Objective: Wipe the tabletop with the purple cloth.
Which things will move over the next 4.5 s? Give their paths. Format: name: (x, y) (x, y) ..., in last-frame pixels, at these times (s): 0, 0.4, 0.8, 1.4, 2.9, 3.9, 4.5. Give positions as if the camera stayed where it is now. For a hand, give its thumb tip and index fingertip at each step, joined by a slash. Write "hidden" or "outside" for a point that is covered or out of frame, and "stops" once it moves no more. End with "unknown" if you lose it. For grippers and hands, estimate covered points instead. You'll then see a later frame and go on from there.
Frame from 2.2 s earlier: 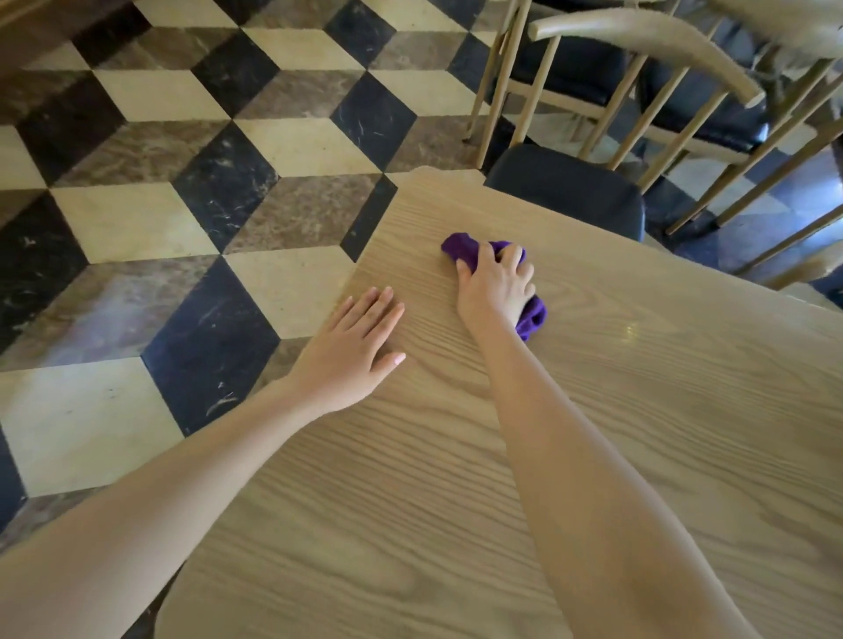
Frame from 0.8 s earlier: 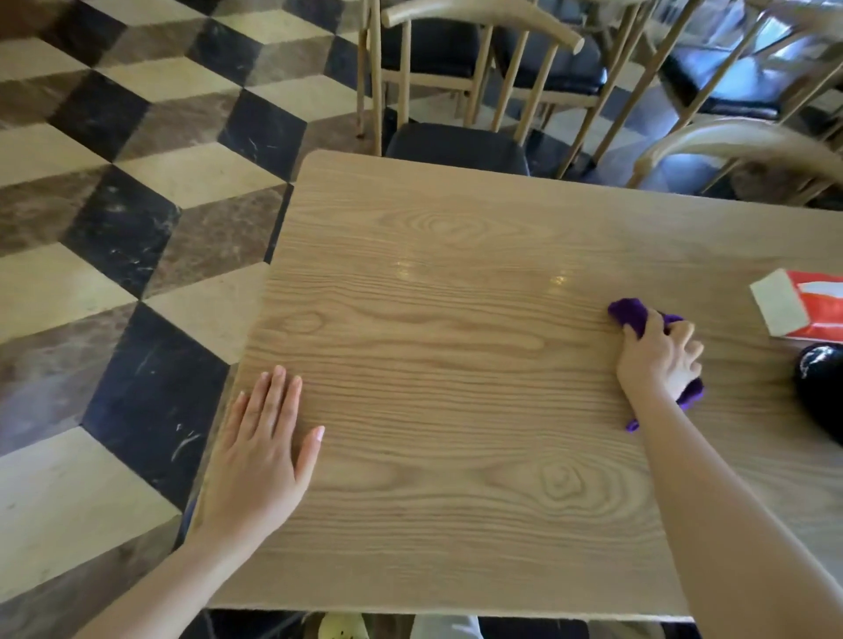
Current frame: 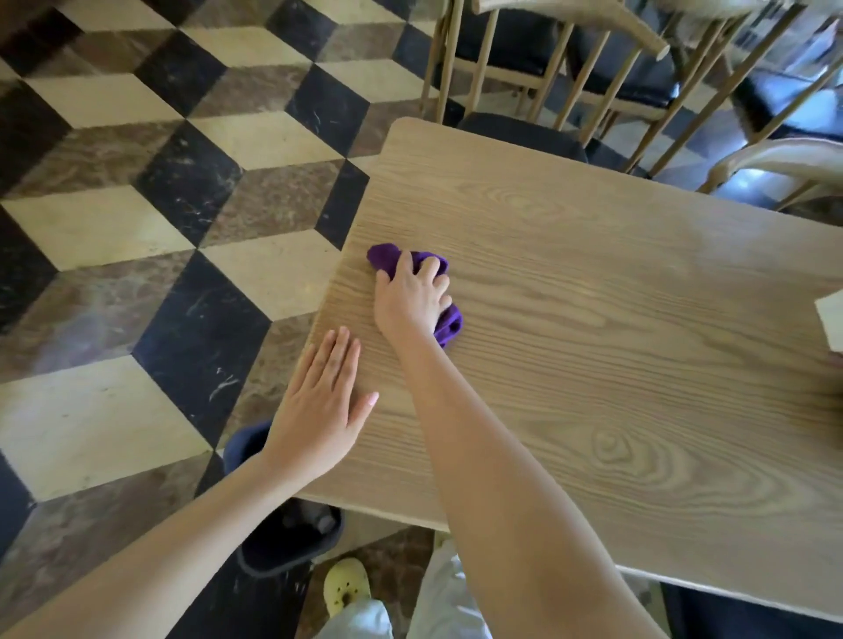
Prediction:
purple cloth: (416, 282) (424, 336) (592, 353) (642, 441) (344, 436) (388, 302) (384, 213)
left hand: (375, 389)/(348, 338) (354, 435)/(320, 377) (356, 438)/(320, 375) (350, 426)/(321, 373) (297, 419)/(314, 382) (362, 172)/(374, 152) outside
right hand: (385, 272)/(406, 256) (403, 343)/(412, 307) (583, 356)/(597, 330) (639, 446)/(656, 433) (314, 419)/(342, 374) (368, 237)/(349, 173) (509, 148)/(529, 170)

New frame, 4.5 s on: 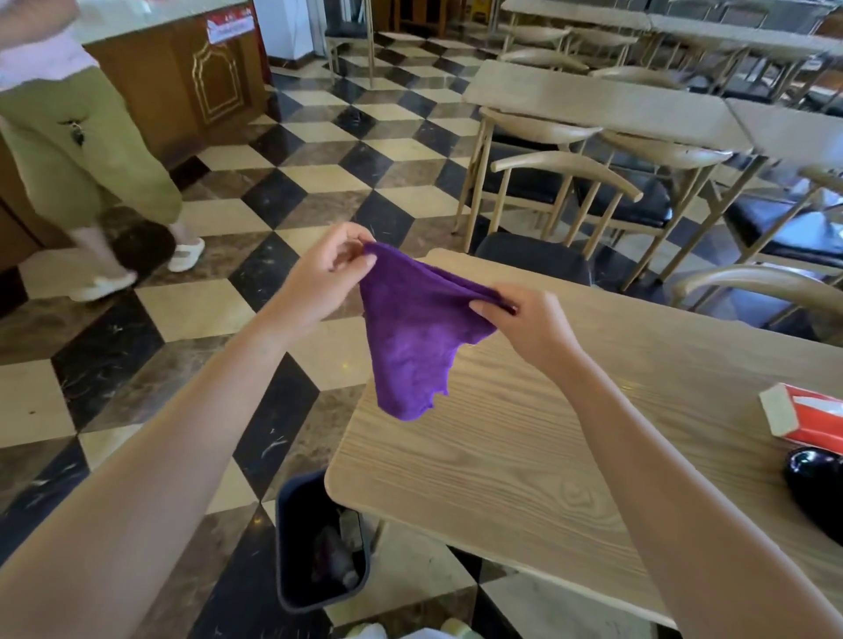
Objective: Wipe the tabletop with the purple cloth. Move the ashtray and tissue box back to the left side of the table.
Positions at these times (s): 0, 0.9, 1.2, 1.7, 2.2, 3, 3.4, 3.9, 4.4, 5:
purple cloth: (416, 323) (395, 460) stops
black cup-shaped ashtray with saucer: (817, 490) (817, 490) (817, 490) (817, 490) (817, 490) (819, 503) (744, 438) (553, 335) (471, 283) (466, 283)
left hand: (374, 254)/(379, 245) (353, 402)/(358, 384) (441, 417)/(449, 412) (652, 403)/(640, 393) outside/(812, 431) (831, 460)/(798, 457) (752, 395)/(722, 393) (542, 297)/(525, 303) (457, 248)/(456, 256) (451, 250)/(455, 265)
right hand: (473, 302)/(481, 313) (466, 414)/(468, 399) (529, 455)/(530, 441) (746, 445)/(735, 423) outside outside (819, 469)/(786, 418) (597, 350)/(578, 316) (504, 298)/(493, 269) (497, 297)/(488, 280)

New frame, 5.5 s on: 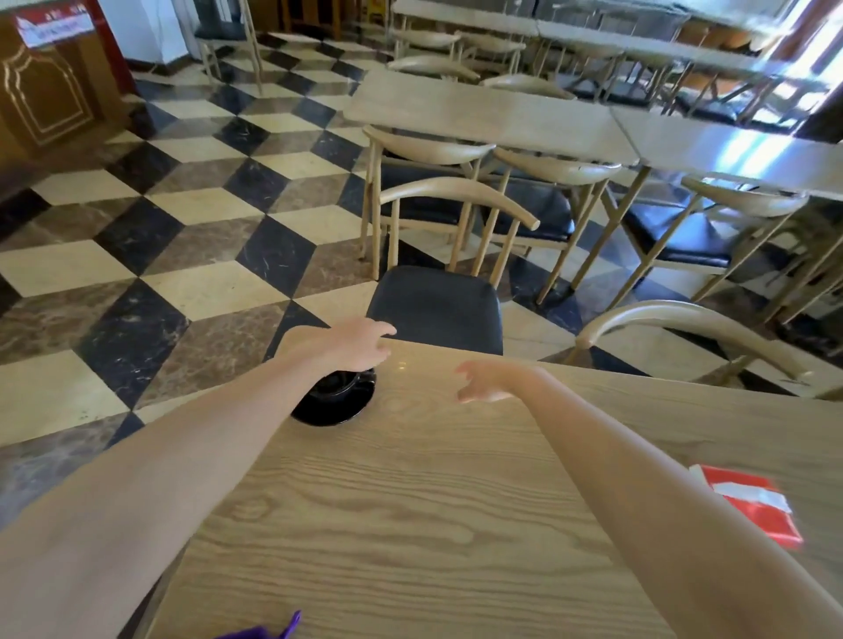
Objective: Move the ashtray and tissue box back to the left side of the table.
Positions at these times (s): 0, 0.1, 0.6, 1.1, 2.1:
red and white tissue box: (748, 503) (748, 503) (748, 503) (723, 501) (576, 424)
left hand: (388, 346)/(394, 327) (423, 362)/(425, 342) (644, 451)/(641, 411) (751, 537)/(713, 478) (578, 450)/(561, 415)
right hand: (453, 396)/(457, 366) (491, 400)/(493, 371) (743, 486)/(727, 451) (789, 556)/(773, 510) (609, 452)/(619, 422)

